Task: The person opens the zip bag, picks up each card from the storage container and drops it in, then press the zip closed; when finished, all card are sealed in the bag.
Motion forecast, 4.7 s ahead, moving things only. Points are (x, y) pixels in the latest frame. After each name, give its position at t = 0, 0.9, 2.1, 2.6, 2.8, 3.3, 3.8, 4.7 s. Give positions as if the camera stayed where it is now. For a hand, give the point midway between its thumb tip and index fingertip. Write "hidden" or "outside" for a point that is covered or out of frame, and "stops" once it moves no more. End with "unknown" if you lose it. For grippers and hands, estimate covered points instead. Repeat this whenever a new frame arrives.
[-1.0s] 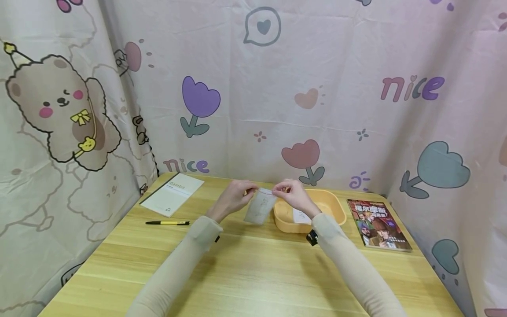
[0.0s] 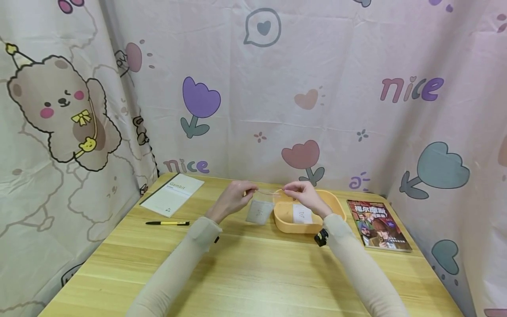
white card with a drawing: (303, 213) (303, 213) (303, 214) (301, 205) (301, 197) (295, 177) (285, 177) (275, 190)
right hand: (280, 192) (294, 209) (298, 216) (300, 199) (301, 191) (298, 171) (289, 173) (277, 185)

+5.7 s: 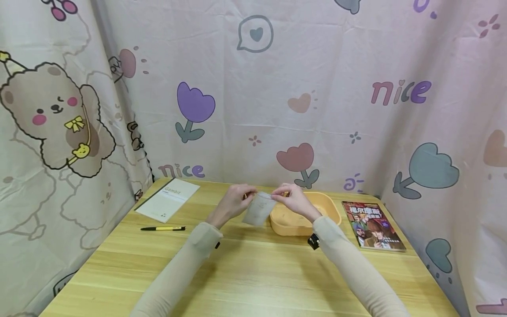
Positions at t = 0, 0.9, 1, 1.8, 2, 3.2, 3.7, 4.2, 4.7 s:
clear zip bag: (259, 210) (256, 210) (257, 210) (259, 212) (258, 211) (258, 212) (256, 212) (256, 210) (245, 211)
white card with a drawing: (261, 208) (255, 214) (255, 214) (259, 217) (258, 216) (258, 217) (255, 217) (256, 215) (245, 215)
left hand: (251, 195) (248, 195) (248, 195) (242, 197) (243, 196) (252, 199) (252, 199) (245, 198) (234, 194)
right hand: (266, 199) (264, 196) (265, 198) (265, 200) (265, 199) (256, 199) (253, 199) (256, 194) (251, 199)

